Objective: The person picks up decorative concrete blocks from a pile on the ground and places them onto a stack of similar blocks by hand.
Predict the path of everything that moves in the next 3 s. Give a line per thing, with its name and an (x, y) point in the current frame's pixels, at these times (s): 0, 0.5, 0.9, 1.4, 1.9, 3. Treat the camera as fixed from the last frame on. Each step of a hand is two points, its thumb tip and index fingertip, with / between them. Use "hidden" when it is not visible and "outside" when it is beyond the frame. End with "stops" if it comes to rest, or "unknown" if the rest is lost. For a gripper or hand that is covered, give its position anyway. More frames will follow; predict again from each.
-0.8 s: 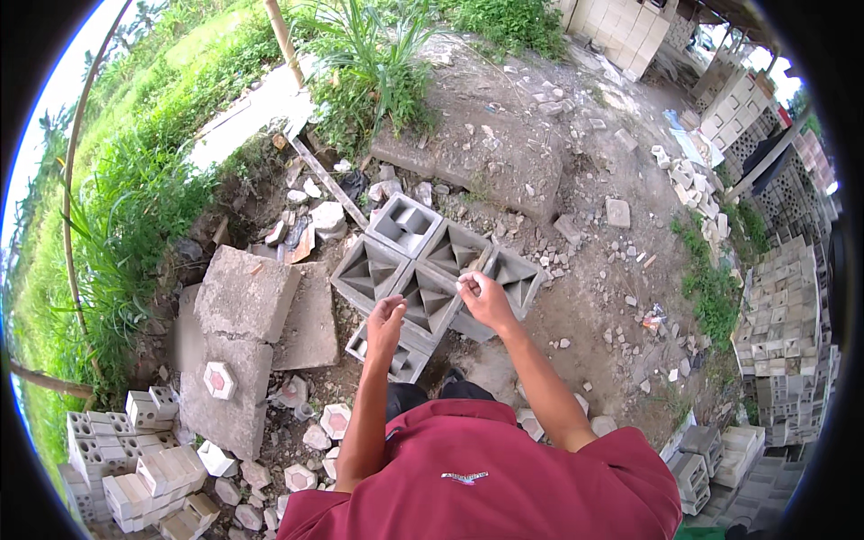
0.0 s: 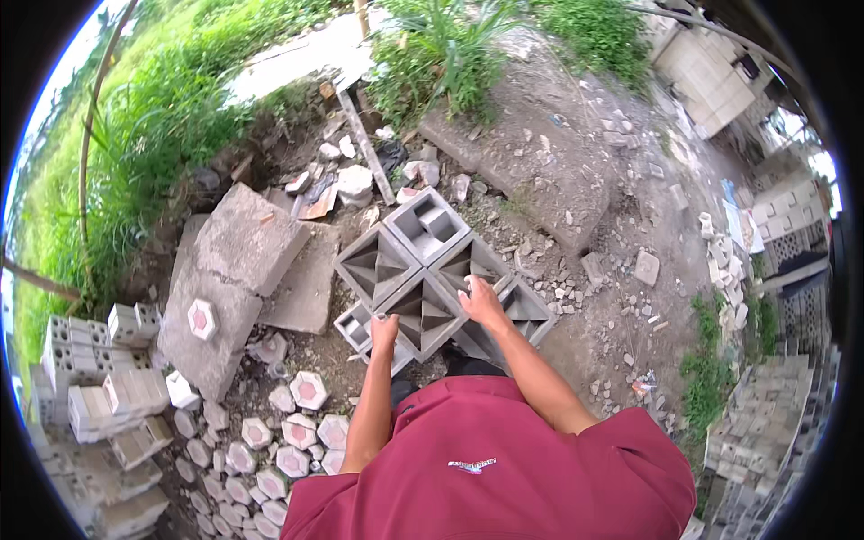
gray concrete block with star pattern: (421, 313) (409, 314) (409, 315) (407, 318) (404, 321) (387, 438)
left hand: (382, 315)/(369, 315) (396, 336)/(373, 342) (405, 343)/(381, 345) (400, 349)/(389, 348) (400, 349)/(389, 343) (378, 477)/(379, 449)
right hand: (447, 287)/(454, 272) (437, 306)/(441, 280) (435, 310)/(441, 293) (436, 310)/(441, 298) (433, 309)/(437, 296) (411, 406)/(382, 376)

